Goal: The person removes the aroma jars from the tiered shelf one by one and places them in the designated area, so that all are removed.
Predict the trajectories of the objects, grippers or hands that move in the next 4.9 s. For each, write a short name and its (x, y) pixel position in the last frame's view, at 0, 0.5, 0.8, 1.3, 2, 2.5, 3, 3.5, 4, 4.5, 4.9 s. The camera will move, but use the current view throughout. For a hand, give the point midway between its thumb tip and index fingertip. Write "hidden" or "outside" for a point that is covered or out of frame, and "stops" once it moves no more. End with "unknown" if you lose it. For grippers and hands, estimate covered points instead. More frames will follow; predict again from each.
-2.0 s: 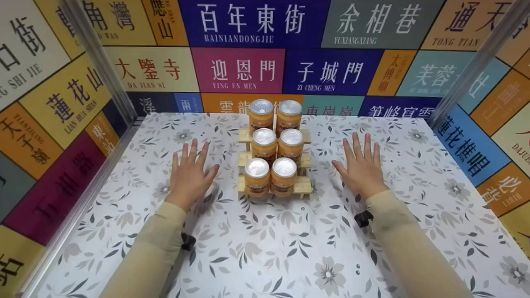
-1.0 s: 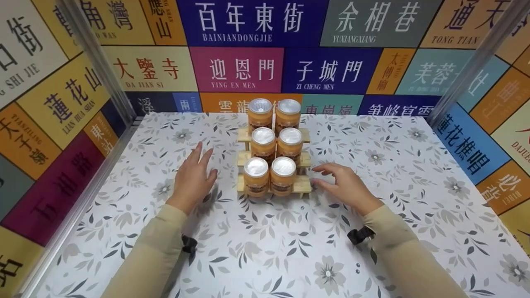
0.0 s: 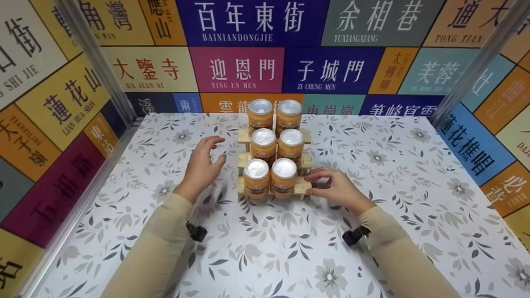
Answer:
orange aroma jar with silver lid: (261, 115) (261, 115) (261, 115) (261, 114) (260, 114) (248, 117) (224, 119) (219, 139) (222, 150) stops
left hand: (231, 143) (246, 118) (253, 111) (265, 107) (264, 106) (250, 108) (225, 107) (220, 127) (224, 141) stops

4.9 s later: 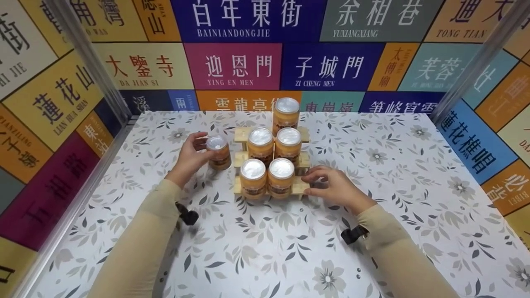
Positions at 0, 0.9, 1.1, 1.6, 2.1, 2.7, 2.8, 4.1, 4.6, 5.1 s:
orange aroma jar with silver lid: (287, 114) (287, 114) (287, 114) (287, 114) (287, 114) (287, 113) (287, 113) (281, 114) (262, 112) (236, 113)
left hand: (218, 138) (229, 119) (239, 116) (261, 109) (277, 107) (286, 107) (287, 107) (285, 105) (266, 103) (237, 100)

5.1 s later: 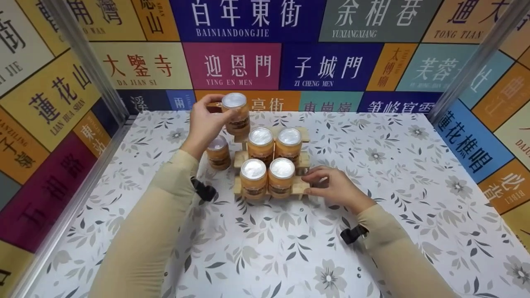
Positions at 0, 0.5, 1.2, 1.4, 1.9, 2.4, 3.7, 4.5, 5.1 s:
orange aroma jar with silver lid: (236, 113) (199, 121) (184, 148) (186, 151) (190, 153) (192, 154) (186, 155) stops
left hand: (237, 100) (200, 106) (187, 134) (189, 138) (194, 142) (195, 142) (252, 132) (265, 136) (264, 132)

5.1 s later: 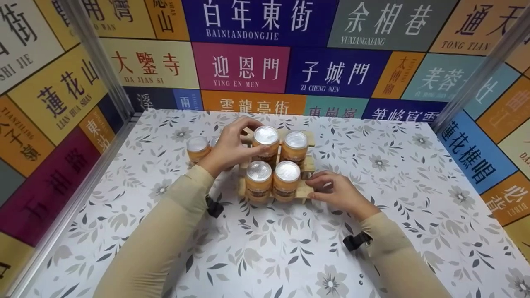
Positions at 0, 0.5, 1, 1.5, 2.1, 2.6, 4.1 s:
orange aroma jar with silver lid: (266, 144) (243, 131) (206, 131) (169, 142) (163, 151) (171, 154) (174, 154)
left hand: (271, 134) (247, 118) (209, 117) (170, 126) (166, 137) (174, 142) (219, 127)

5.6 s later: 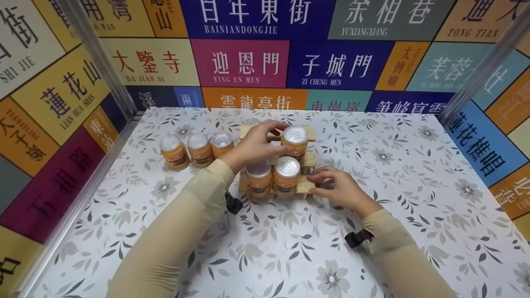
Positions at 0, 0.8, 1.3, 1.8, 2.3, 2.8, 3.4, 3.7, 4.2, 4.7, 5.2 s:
orange aroma jar with silver lid: (294, 143) (293, 143) (291, 140) (275, 129) (240, 131) (218, 146) (219, 164) (220, 169) (221, 170) (220, 169) (218, 165)
left hand: (296, 134) (298, 134) (295, 129) (278, 117) (242, 120) (221, 134) (222, 154) (223, 159) (225, 159) (224, 156) (219, 152)

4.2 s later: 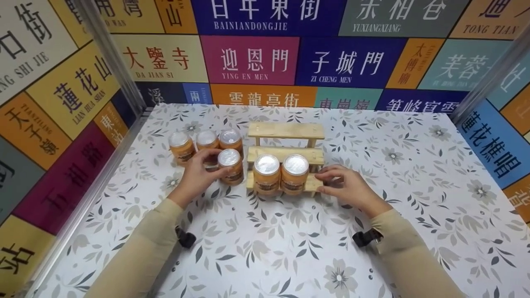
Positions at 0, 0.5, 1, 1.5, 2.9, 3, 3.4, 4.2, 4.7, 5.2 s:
orange aroma jar with silver lid: (267, 175) (267, 175) (267, 175) (267, 175) (267, 175) (267, 174) (265, 177) (246, 184) (221, 181) (202, 172)
left hand: (233, 156) (232, 153) (228, 149) (240, 150) (273, 162) (273, 163) (270, 168) (251, 173) (226, 168) (206, 161)

